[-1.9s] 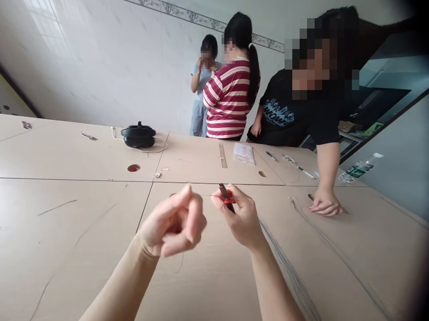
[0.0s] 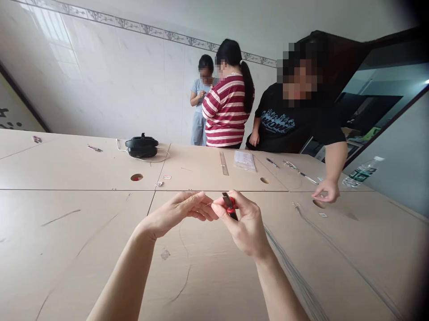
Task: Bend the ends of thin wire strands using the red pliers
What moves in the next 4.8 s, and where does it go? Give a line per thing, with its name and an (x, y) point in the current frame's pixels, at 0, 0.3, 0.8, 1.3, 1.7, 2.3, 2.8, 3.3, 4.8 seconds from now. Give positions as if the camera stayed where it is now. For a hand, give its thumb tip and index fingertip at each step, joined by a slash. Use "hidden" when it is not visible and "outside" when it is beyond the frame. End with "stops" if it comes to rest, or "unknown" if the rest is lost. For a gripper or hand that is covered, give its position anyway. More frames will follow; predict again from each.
red-handled pliers: (231, 208) (238, 205) (245, 204) (239, 203) (233, 208) (233, 209) (228, 209) (226, 209) (218, 204)
thin wire strand: (184, 241) (190, 240) (193, 216) (192, 198) (193, 195) (207, 205) (204, 212) (195, 225) (184, 227)
left hand: (206, 192)/(218, 208) (207, 199)/(217, 223) (223, 227)/(217, 255) (183, 205)/(185, 245) (155, 164)/(175, 158) (213, 191)/(215, 215) (202, 204)/(204, 213) (203, 206)/(200, 215) (199, 198)/(195, 204)
right hand: (217, 205)/(220, 213) (222, 202)/(225, 212) (227, 200)/(229, 208) (223, 201)/(226, 210) (217, 204)/(222, 214) (217, 204)/(222, 214) (214, 204)/(219, 214) (211, 206)/(217, 215) (220, 210)/(212, 208)

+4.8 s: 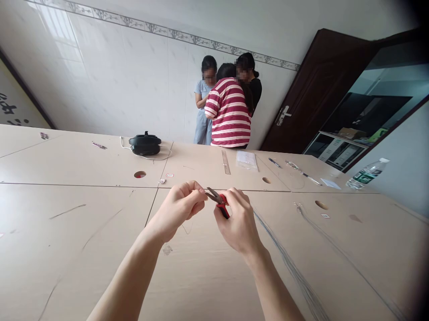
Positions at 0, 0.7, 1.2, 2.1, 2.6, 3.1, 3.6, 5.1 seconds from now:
red-handled pliers: (221, 202) (220, 203) (220, 204) (216, 208) (213, 215) (209, 218) stops
thin wire strand: (188, 223) (190, 220) (203, 194) (204, 203) (202, 210) (200, 213) stops
left hand: (203, 194)/(199, 201) (208, 195)/(201, 204) (208, 194)/(202, 203) (201, 210)/(209, 215) (200, 218)/(204, 222) (199, 220)/(200, 225) stops
right hand: (222, 208)/(215, 205) (222, 207)/(218, 210) (220, 208)/(219, 212) (217, 213)/(218, 219) (213, 221)/(214, 224) (210, 223)/(209, 228) (209, 225)/(208, 229) (209, 226)/(211, 229)

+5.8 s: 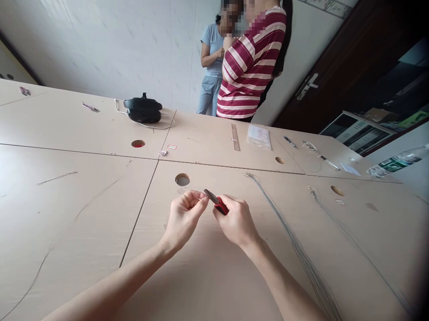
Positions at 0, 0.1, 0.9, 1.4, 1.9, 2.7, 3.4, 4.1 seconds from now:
red-handled pliers: (219, 203) (219, 204) (227, 197) (230, 198) stops
thin wire strand: (203, 194) (203, 195) (205, 196) (208, 199) (208, 201) (209, 203) (207, 203) (213, 205)
left hand: (208, 197)/(205, 203) (208, 197)/(206, 203) (208, 197)/(205, 205) (211, 200)/(208, 207) (210, 204)/(207, 207) (209, 204)/(208, 213) (211, 205)/(208, 215) (212, 206)/(209, 218)
right hand: (219, 208)/(224, 213) (219, 208)/(224, 213) (213, 200)/(214, 204) (216, 200)/(221, 208) (217, 201)/(223, 211) (216, 204)/(221, 212) (218, 198)/(220, 207) (217, 200)/(221, 209)

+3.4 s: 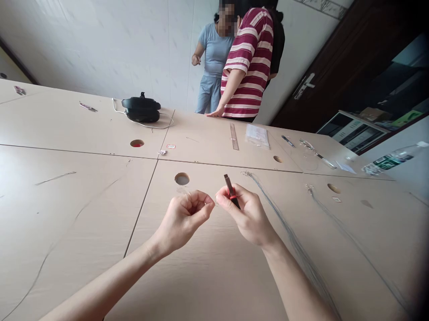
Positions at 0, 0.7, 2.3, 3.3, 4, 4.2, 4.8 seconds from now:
red-handled pliers: (232, 193) (231, 196) (246, 195) (253, 195) (256, 209) (262, 209) (273, 202)
thin wire strand: (208, 202) (213, 204) (165, 170) (210, 184) (204, 190) (214, 198) (209, 212)
right hand: (218, 196)/(221, 205) (218, 198)/(221, 207) (230, 198)/(237, 209) (236, 196)/(241, 208) (237, 202)/(241, 211) (241, 201)/(244, 210) (250, 196)/(255, 206)

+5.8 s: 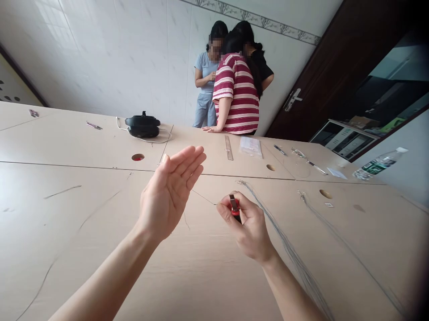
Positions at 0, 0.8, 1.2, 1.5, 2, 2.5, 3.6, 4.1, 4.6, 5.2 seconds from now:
red-handled pliers: (235, 210) (236, 210) (236, 210) (236, 210) (236, 210) (230, 202) (225, 205) stops
thin wire strand: (194, 193) (204, 206) (204, 206) (204, 206) (204, 206) (199, 195) (207, 195) stops
left hand: (169, 152)/(197, 149) (211, 203)/(210, 211) (213, 204)/(209, 210) (211, 203)/(208, 210) (211, 204)/(208, 210) (204, 193)/(200, 199) (218, 199)/(210, 206) (215, 200)/(207, 206) (214, 201)/(212, 205) (211, 203)/(213, 209)
right hand: (220, 205)/(225, 214) (221, 205)/(225, 214) (220, 206)/(225, 214) (220, 205)/(225, 214) (220, 205)/(224, 214) (229, 203)/(224, 204) (225, 205)/(221, 209) (222, 205)/(223, 214) stops

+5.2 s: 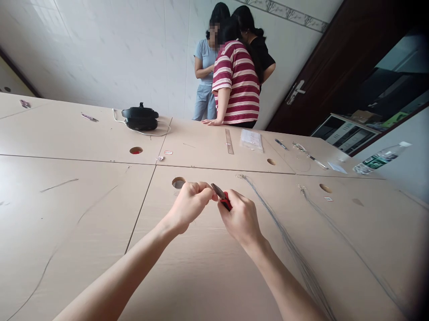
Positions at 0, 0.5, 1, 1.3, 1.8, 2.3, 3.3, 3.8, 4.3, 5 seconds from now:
red-handled pliers: (224, 198) (225, 197) (229, 197) (231, 197) (231, 196) (232, 196) (232, 195) (233, 196) (249, 199) (250, 198)
thin wire strand: (210, 190) (211, 189) (215, 188) (215, 186) (216, 186) (216, 187) (216, 186) (216, 184) (226, 194) (225, 196)
left hand: (211, 197)/(213, 203) (211, 197)/(216, 201) (211, 197)/(220, 202) (218, 185)/(220, 201) (220, 187)/(222, 200) (223, 188)/(226, 201) (223, 189)/(225, 202) (222, 187)/(224, 200) (229, 191)/(220, 205) (231, 193)/(219, 207)
right hand: (225, 200)/(223, 206) (226, 199)/(225, 206) (230, 199)/(227, 204) (230, 198)/(225, 202) (231, 198)/(228, 203) (232, 198)/(228, 202) (231, 199)/(229, 204) (229, 197)/(226, 199) (229, 200)/(231, 199) (226, 200)/(233, 201)

